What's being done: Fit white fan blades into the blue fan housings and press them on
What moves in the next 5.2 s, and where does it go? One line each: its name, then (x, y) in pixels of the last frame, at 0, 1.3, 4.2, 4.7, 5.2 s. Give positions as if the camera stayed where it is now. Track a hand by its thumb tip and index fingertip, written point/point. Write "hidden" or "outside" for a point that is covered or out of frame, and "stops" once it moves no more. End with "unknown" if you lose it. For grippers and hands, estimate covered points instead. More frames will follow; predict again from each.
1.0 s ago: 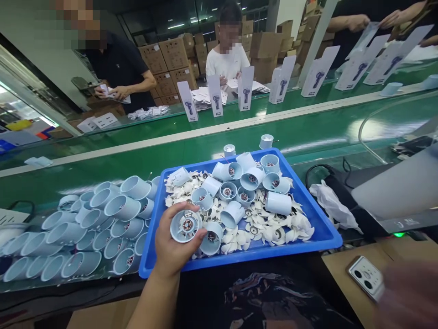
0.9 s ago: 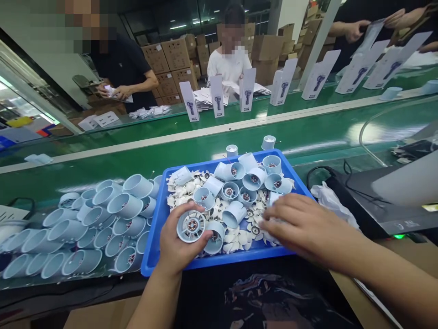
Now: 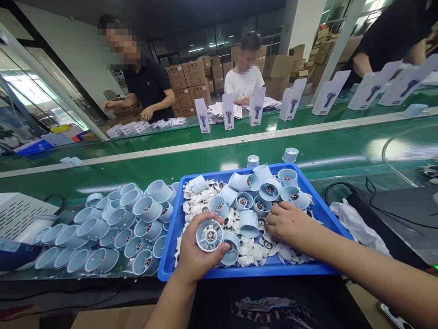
light blue fan housing: (209, 236) (248, 248) hidden hidden hidden
light blue fan housing: (197, 185) (197, 185) (337, 280) (324, 278) (202, 230)
left hand: (229, 243)/(217, 217) (260, 269)/(253, 229) (365, 298)/(344, 257) (347, 316)/(316, 227) (219, 229)/(205, 214)
right hand: (272, 231)/(277, 233) (285, 251)/(269, 237) unknown

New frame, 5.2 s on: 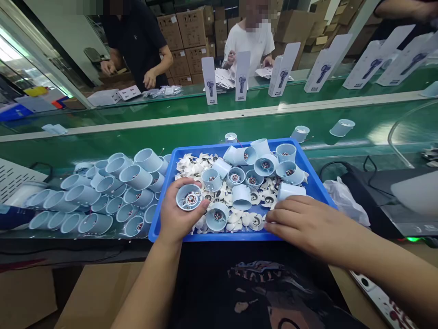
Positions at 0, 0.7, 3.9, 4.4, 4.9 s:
light blue fan housing: (189, 197) (204, 207) hidden hidden hidden
light blue fan housing: (211, 179) (211, 179) (306, 237) (269, 212) (203, 190)
left hand: (208, 198)/(193, 182) (211, 212)/(199, 183) (343, 253)/(328, 232) (284, 228)/(278, 195) (213, 192)/(202, 173)
right hand: (274, 229)/(268, 226) (252, 213)/(237, 205) unknown

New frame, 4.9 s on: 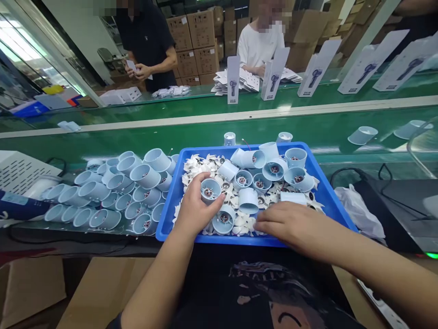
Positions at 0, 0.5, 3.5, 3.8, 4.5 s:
light blue fan housing: (210, 191) (211, 194) hidden (205, 207) (193, 247)
right hand: (268, 232)/(257, 233) (257, 228)/(254, 225) unknown

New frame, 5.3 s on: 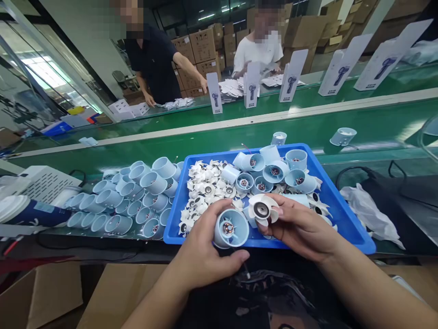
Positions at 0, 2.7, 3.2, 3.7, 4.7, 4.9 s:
light blue fan housing: (231, 174) (213, 160) (174, 184) (314, 238) (185, 204) (176, 206)
left hand: (243, 250)/(231, 202) (220, 169)/(219, 154) (149, 184)/(176, 171) (349, 272)/(333, 216) (203, 206)/(189, 189) (190, 208)/(177, 190)

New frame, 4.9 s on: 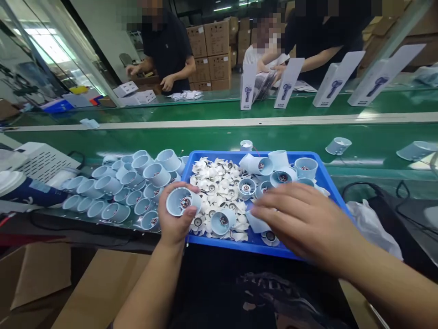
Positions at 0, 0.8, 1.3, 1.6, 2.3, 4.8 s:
light blue fan housing: (182, 202) (170, 210) (203, 258) (196, 237) (200, 229) hidden
left hand: (196, 206)/(183, 185) (184, 219)/(176, 193) (229, 282)/(204, 241) (218, 259)/(192, 223) (211, 235)/(202, 215) (308, 243)/(303, 195)

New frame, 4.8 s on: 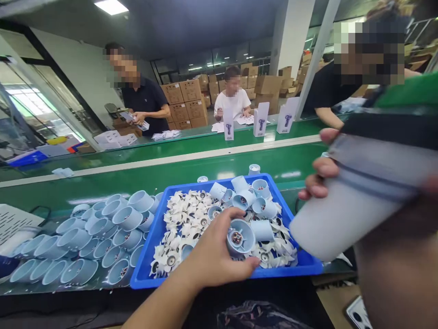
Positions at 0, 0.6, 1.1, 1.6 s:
light blue fan housing: (240, 238) (270, 261) (271, 259) (187, 238)
large translucent white dispenser bottle: (363, 183) (336, 188) (329, 187) (371, 194)
left hand: (251, 259)/(244, 217) (288, 274)/(272, 250) (291, 277)/(275, 238) (196, 242)/(188, 225)
right hand: outside/(329, 135) (350, 173)/(304, 141) (371, 166)/(306, 144) (290, 262)/(269, 262)

